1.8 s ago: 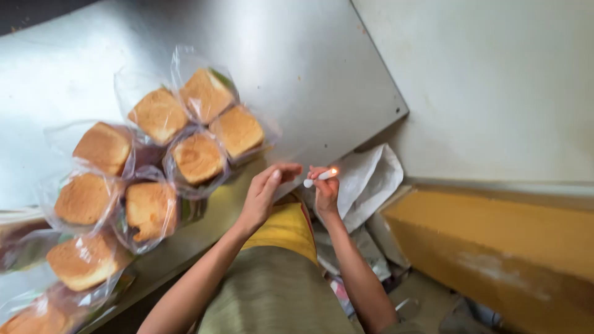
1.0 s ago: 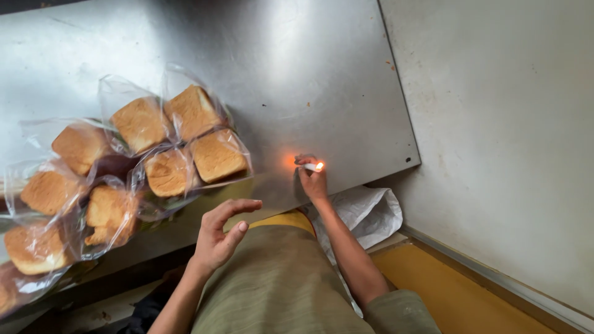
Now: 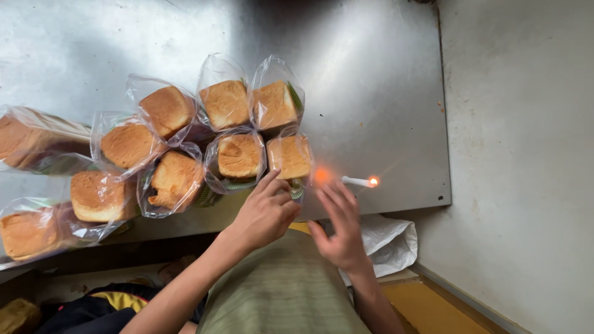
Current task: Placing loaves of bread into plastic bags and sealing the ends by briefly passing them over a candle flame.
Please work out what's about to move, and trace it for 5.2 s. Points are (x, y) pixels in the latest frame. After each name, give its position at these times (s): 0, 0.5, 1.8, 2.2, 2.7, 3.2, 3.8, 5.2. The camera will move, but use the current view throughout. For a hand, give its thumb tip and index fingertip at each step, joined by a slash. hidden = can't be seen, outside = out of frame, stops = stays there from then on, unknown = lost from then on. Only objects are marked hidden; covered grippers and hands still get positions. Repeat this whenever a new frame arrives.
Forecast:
bagged bread loaf: (290, 159) (291, 171) (292, 181) (292, 178) (293, 177) (292, 179) (294, 184) (333, 211)
left hand: (295, 213)/(295, 209) (281, 138)/(288, 130) (284, 210)/(294, 195) (294, 220)/(294, 198) (297, 212)/(297, 200) (296, 208)/(294, 199) (302, 210)/(289, 171) (352, 213)/(358, 188)
right hand: (311, 222)/(319, 192) (289, 226)/(296, 222) (302, 221)/(298, 208) (292, 216)/(290, 209) (296, 204)/(296, 201) (294, 185)/(292, 179) (299, 188)/(297, 180) (371, 196)/(364, 197)

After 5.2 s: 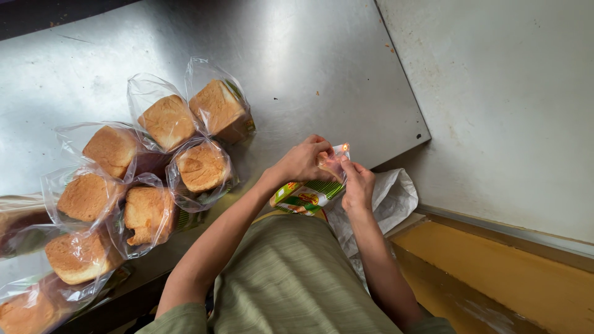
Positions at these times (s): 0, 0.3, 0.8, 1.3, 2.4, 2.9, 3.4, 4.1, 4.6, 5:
bagged bread loaf: (314, 186) (312, 190) (305, 193) (291, 182) (304, 37) outside outside stops
bagged bread loaf: (202, 167) (202, 167) (202, 167) (202, 167) (202, 167) (202, 167) (202, 167) (214, 169) (242, 181) (244, 185)
left hand: (331, 181)/(330, 155) (328, 188)/(327, 164) (303, 215)/(308, 189) (292, 205)/(287, 184) (267, 194)/(276, 185) unknown
right hand: (346, 158)/(340, 162) (340, 164)/(334, 168) (313, 178)/(318, 173) (302, 187)/(309, 185) (314, 54)/outside outside outside (250, 204)/(238, 193) (266, 205)/(265, 202) (260, 234)/(254, 224)

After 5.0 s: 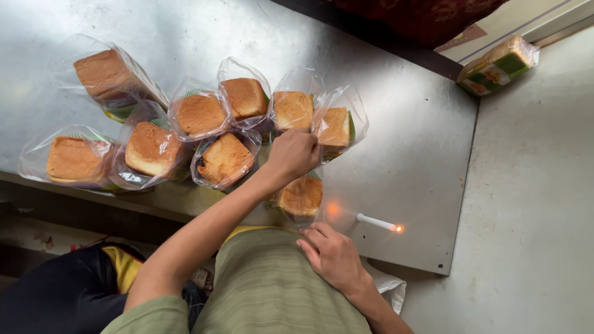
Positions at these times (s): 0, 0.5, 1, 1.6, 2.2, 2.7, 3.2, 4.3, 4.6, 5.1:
bagged bread loaf: (301, 196) (304, 191) (307, 192) (303, 187) (311, 187) (337, 201) (353, 237) stops
left hand: (318, 144)/(311, 148) (289, 197)/(297, 190) (300, 227)/(311, 203) (305, 216)/(312, 209) (307, 204)/(306, 197) (325, 222)/(337, 193) (371, 246)/(380, 228) (372, 242)/(378, 224) (372, 241)/(379, 225) (365, 244)/(375, 229)
right hand: (302, 243)/(302, 231) (309, 207)/(308, 197) (302, 229)/(302, 214) (311, 183)/(329, 165) (310, 204)/(308, 193) (346, 209)/(342, 204) (392, 242)/(383, 241) (392, 236)/(384, 234) (393, 234)/(384, 234) (380, 239)/(373, 245)

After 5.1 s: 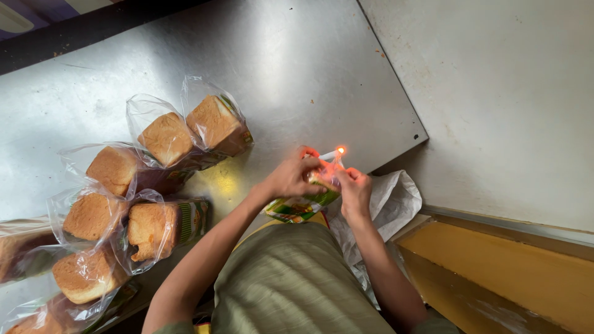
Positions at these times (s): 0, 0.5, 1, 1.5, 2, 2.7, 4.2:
bagged bread loaf: (303, 197) (287, 202) (266, 183) (302, 35) outside outside outside
bagged bread loaf: (216, 123) (216, 123) (216, 123) (216, 123) (216, 123) (213, 124) (244, 202)
left hand: (320, 192)/(322, 170) (290, 228)/(293, 204) (280, 205)/(270, 183) (248, 204)/(241, 189) (238, 207)/(233, 197) (211, 143)/(197, 132) (211, 210)/(212, 208)
right hand: (337, 170)/(336, 179) (298, 192)/(298, 184) (282, 206)/(264, 162) (326, 57)/(315, 12) outside (235, 155)/(235, 151) (266, 199)/(261, 193)

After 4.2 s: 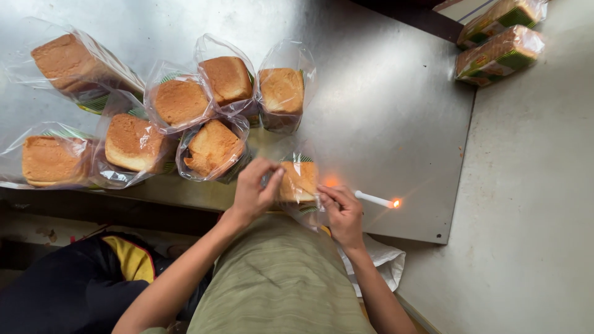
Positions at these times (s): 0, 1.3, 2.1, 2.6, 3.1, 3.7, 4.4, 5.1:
bagged bread loaf: (299, 182) (304, 179) (304, 175) (306, 181) (350, 213) (345, 214) (345, 213) (342, 218)
left hand: (280, 169)/(279, 168) (306, 212)/(313, 193) (300, 198)/(302, 191) (306, 204)/(307, 169) (356, 221)/(367, 200) (371, 223)/(378, 204) (371, 221)/(378, 202) (339, 236)/(355, 209)
right hand: (323, 195)/(321, 186) (306, 209)/(305, 203) (309, 187)/(302, 180) (311, 185)/(311, 180) (374, 215)/(365, 210) (389, 216)/(380, 214) (392, 214)/(382, 210) (355, 217)/(361, 216)

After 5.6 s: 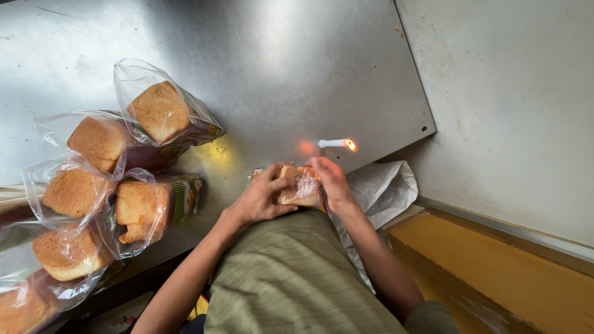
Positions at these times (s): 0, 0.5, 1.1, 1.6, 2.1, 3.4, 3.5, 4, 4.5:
bagged bread loaf: (296, 186) (271, 161) outside outside stops
bagged bread loaf with torn crust: (147, 211) (147, 211) (141, 213) (137, 215) (230, 173) (236, 187) (239, 181) (215, 191) (226, 186)
piece of bread crust: hidden hidden hidden hidden hidden (250, 165) (255, 126) (227, 111) (227, 111)
left hand: (294, 210)/(296, 185) (281, 185)/(258, 137) (228, 168)/(214, 151) (179, 216)/(173, 216) (252, 186)/(249, 185) (204, 160)/(201, 159) (202, 157)/(202, 160) (178, 144)/(180, 144) (210, 196)/(209, 190)
right hand: (313, 163)/(308, 165) (285, 183)/(265, 133) outside outside (261, 198)/(260, 147) (250, 175)/(252, 167) (252, 154)/(255, 142) (251, 231)/(251, 224) (251, 192)/(244, 184)

